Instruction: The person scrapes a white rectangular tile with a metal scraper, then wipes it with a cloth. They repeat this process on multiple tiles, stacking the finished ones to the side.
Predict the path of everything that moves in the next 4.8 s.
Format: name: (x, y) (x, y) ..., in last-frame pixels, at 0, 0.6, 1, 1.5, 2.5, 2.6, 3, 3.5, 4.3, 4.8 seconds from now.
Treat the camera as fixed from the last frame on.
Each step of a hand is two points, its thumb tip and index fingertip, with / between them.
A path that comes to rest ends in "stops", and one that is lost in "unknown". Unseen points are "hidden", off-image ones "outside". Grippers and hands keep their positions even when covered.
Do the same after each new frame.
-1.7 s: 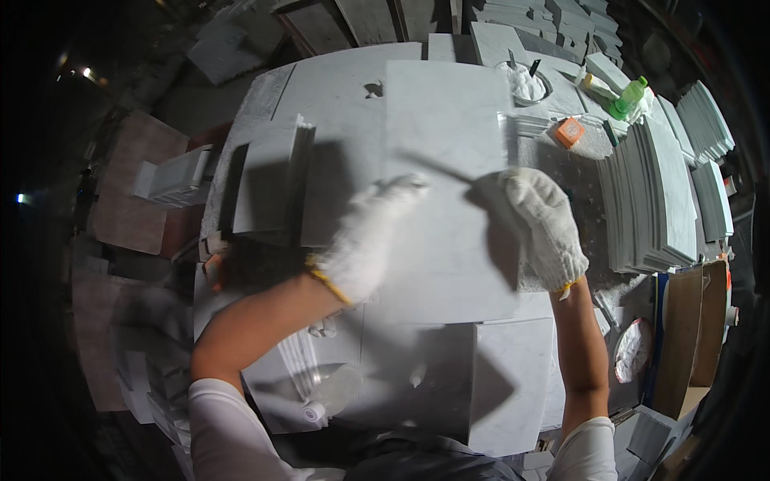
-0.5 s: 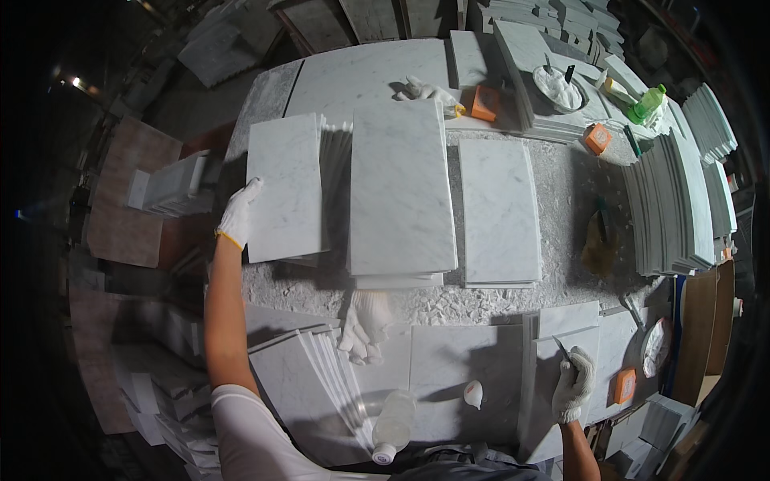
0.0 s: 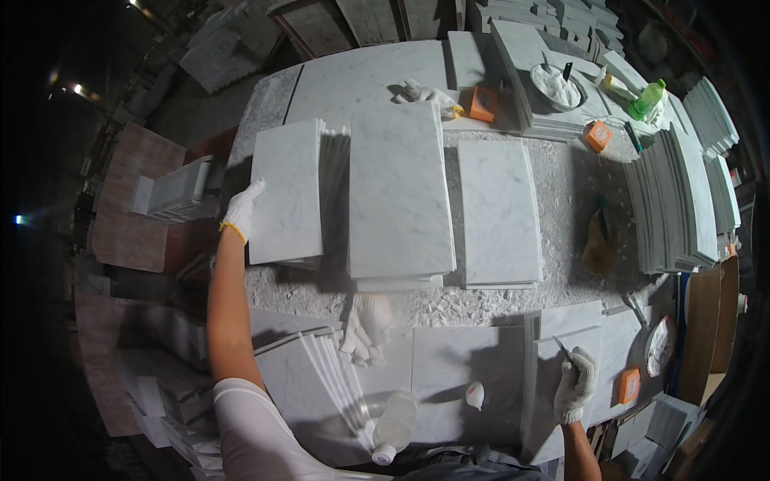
white marble tile: (285, 191) (285, 190) (289, 173) (360, 185) (282, 191) (282, 187) (288, 191) stops
metal scraper blade: (564, 351) (562, 349) (560, 349) (557, 348) (560, 350) (559, 350) (561, 348) (617, 362) (624, 386) (618, 391)
left hand: (261, 181)/(265, 186) (257, 176)/(262, 181) (250, 157)/(262, 164) (322, 160)/(324, 166) (248, 174)/(256, 184) (253, 173)/(255, 183) (221, 117)/(216, 107) outside/(561, 472) (542, 460)/(567, 433) (564, 450)/(581, 425)
right hand: (570, 363)/(574, 357) (569, 363)/(573, 355) (567, 363)/(572, 356) (566, 362)/(570, 356) (568, 365)/(571, 357) (567, 364)/(571, 357) (568, 362)/(572, 353) (613, 382)/(611, 367) (621, 402)/(619, 388) (616, 407)/(610, 401)

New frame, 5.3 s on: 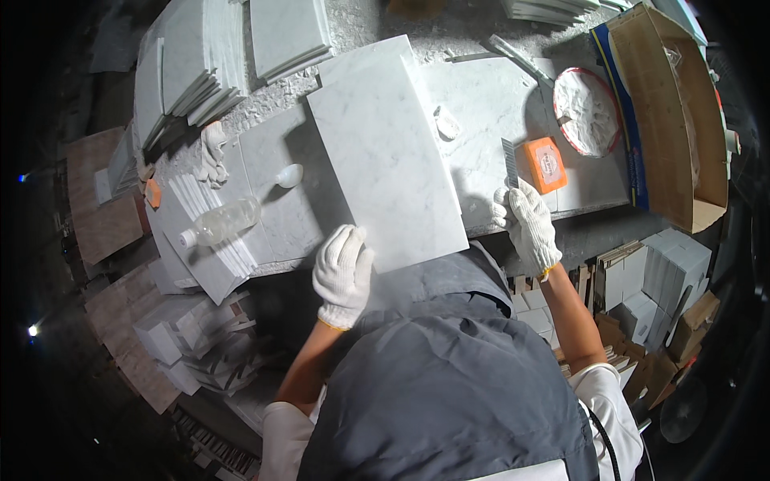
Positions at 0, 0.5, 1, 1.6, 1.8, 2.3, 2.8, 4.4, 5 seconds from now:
white marble tile: (387, 168) (383, 166) (366, 176) (196, 177) (128, 142) (148, 96) stops
metal scraper blade: (510, 164) (426, 180) (404, 198) (432, 140) (412, 129) (422, 140) (414, 133) (525, 196) (516, 176)
left hand: (368, 251)/(357, 230) (364, 212)/(342, 204) (346, 202)/(334, 194) (176, 185)/(195, 171) (121, 156)/(130, 149) (138, 106)/(146, 109) (77, 130)/(78, 119) (367, 249)/(363, 224) (447, 236)/(455, 191)
right hand: (515, 191)/(506, 187) (447, 190)/(446, 181) (429, 212)/(428, 205) (425, 171)/(430, 155) (418, 151)/(422, 138) (429, 156)/(432, 148) (419, 155)/(424, 140) (522, 219)/(516, 214) (510, 201)/(505, 193)

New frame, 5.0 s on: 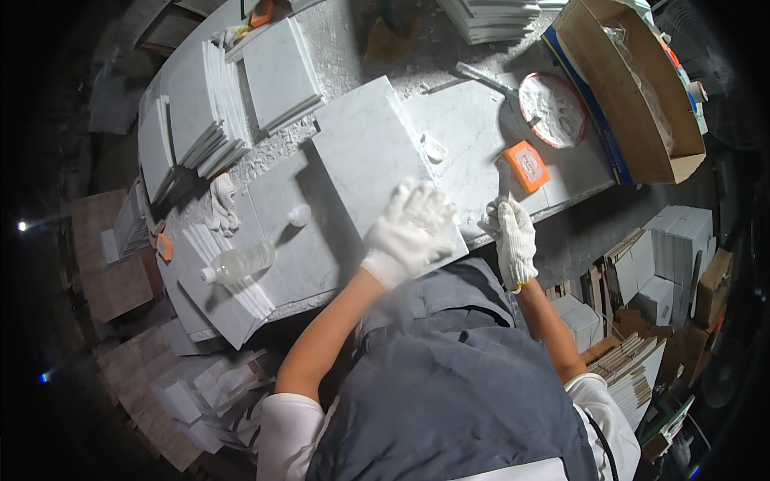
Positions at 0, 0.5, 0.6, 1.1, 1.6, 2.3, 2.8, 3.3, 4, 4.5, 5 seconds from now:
white marble tile: (385, 186) (385, 186) (385, 186) (385, 186) (385, 186) (385, 186) (386, 192) (383, 193) (388, 200) (325, 183) (132, 195)
metal scraper blade: (503, 184) (502, 181) (497, 179) (499, 174) (494, 179) (502, 177) (453, 194) (425, 201) (450, 202) (473, 154) (379, 160)
left hand: (451, 249)/(451, 207) (391, 164)/(378, 121) (386, 153)/(371, 111) (457, 267)/(461, 220) (394, 166)/(378, 126) (358, 267)/(366, 273) (376, 263)/(361, 250) (378, 245)/(359, 242) (370, 240)/(364, 244) (295, 226)/(303, 211) (125, 224)/(133, 212)
right hand: (502, 207)/(497, 202) (503, 199)/(496, 196) (497, 200)/(490, 197) (498, 198)/(491, 196) (495, 204)/(489, 201) (503, 199)/(497, 196) (463, 213)/(461, 206) (446, 215)/(447, 211) (457, 226)/(451, 221) (469, 182)/(463, 176) (388, 175)/(392, 164)

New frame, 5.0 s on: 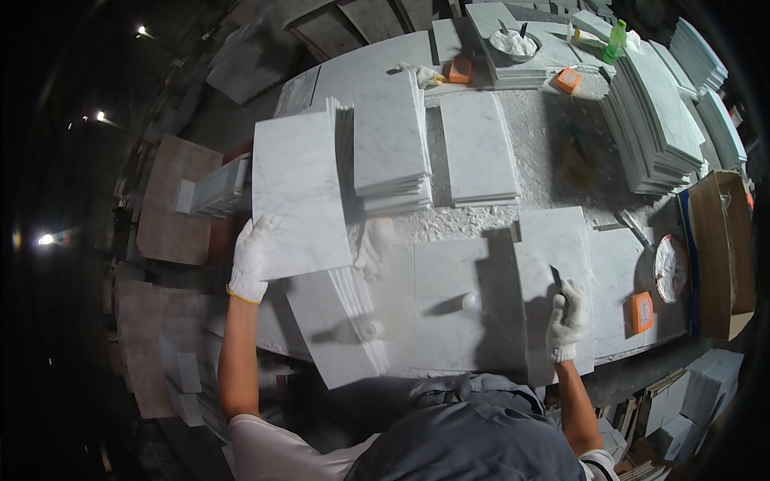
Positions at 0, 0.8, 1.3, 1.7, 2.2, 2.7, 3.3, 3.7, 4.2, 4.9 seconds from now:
white marble tile: (298, 195) (308, 151) stops
metal scraper blade: (557, 279) (571, 285) (555, 279) (604, 289) (615, 306) (637, 341) (640, 331) (628, 333) (586, 331) (569, 331)
left hand: (268, 217)/(277, 207) (285, 166)/(284, 166) (339, 354)/(343, 324) (554, 383)/(564, 353) (550, 343)/(556, 307) (565, 257)/(561, 218) (556, 314)/(560, 271) (565, 394)/(586, 370) (512, 362)/(507, 349) (528, 351)/(510, 349)
right hand: (561, 295)/(565, 286) (572, 301)/(575, 291) (562, 298)/(567, 286) (600, 312)/(598, 303) (612, 328)/(609, 321) (628, 358)/(626, 353) (633, 351)/(629, 346) (624, 351)/(619, 347) (598, 345)/(596, 334) (582, 342)/(586, 334)

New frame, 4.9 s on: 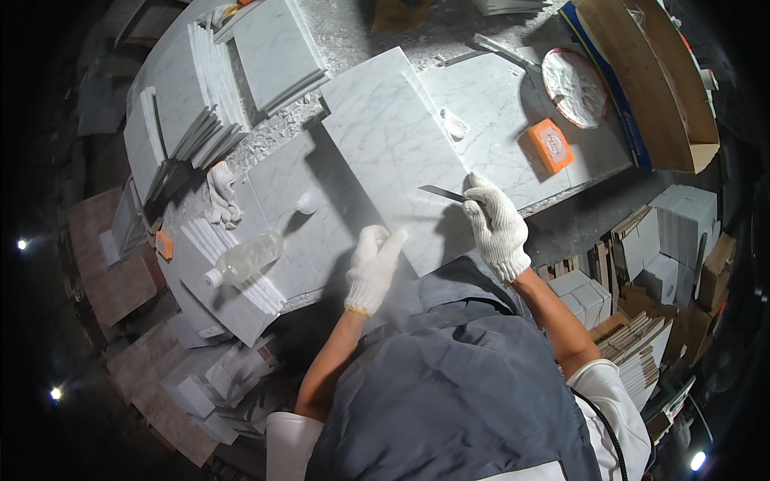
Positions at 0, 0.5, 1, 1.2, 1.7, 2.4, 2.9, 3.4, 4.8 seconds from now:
metal scraper blade: (443, 194) (577, 123) (581, 102) (576, 99) (575, 99) (486, 146) (452, 150) (490, 155) (432, 121)
small white squeeze bottle: (307, 202) (307, 202) (307, 202) (307, 202) (307, 202) (307, 202) (307, 202) (307, 202) (342, 206)
left hand: (403, 233)/(388, 237) (401, 233)/(382, 240) (400, 233)/(378, 242) (399, 232)/(377, 243) (399, 232)/(377, 242) (402, 231)/(381, 240) (404, 242)/(386, 238) (327, 219)/(301, 218) (357, 204)/(330, 189)
right hand: (467, 203)/(470, 192) (592, 150)/(592, 140) (589, 118)/(593, 112) (585, 112)/(589, 106) (587, 113)/(587, 108) (515, 156)/(510, 147) (473, 166)/(478, 148) (488, 182)/(478, 178) (455, 124)/(455, 124)

